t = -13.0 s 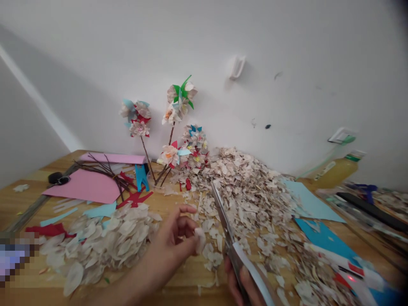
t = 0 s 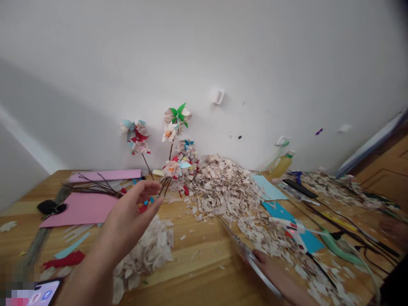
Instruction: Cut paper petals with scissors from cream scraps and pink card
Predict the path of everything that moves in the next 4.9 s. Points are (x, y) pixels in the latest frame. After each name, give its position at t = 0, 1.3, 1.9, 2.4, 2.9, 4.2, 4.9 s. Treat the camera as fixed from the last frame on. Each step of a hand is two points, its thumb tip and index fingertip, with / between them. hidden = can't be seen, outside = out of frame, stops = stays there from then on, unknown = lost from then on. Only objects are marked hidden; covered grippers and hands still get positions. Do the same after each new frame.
large metal scissors: (245, 252) (226, 230) (235, 228) (235, 228) (235, 228) (235, 228) hidden
long pink paper pack in plastic wrap: (106, 176) (106, 176) (106, 176) (101, 177) (99, 160) (98, 187) (122, 188)
left hand: (163, 196)/(160, 188) (102, 197)/(90, 187) (58, 191)/(30, 183) unknown
right hand: (243, 258)/(243, 266) (234, 231)/(233, 235) (111, 205)/(113, 198) (123, 177)/(125, 173) (110, 172)/(114, 168) (198, 223)/(201, 233) unknown

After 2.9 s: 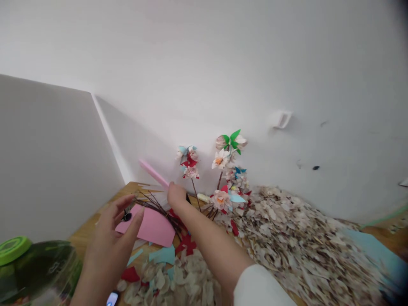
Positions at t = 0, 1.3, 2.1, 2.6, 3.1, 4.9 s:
large metal scissors: outside outside hidden hidden (263, 287) hidden
long pink paper pack in plastic wrap: (158, 178) (162, 213) (189, 223) (187, 236) (192, 239) (216, 245)
left hand: (142, 207)/(134, 197) (172, 206)/(177, 198) (203, 222)/(201, 213) (198, 222)/(193, 213) (203, 225)/(199, 215) (223, 239)/(218, 229)
right hand: (165, 191)/(168, 187) (265, 298)/outside unknown

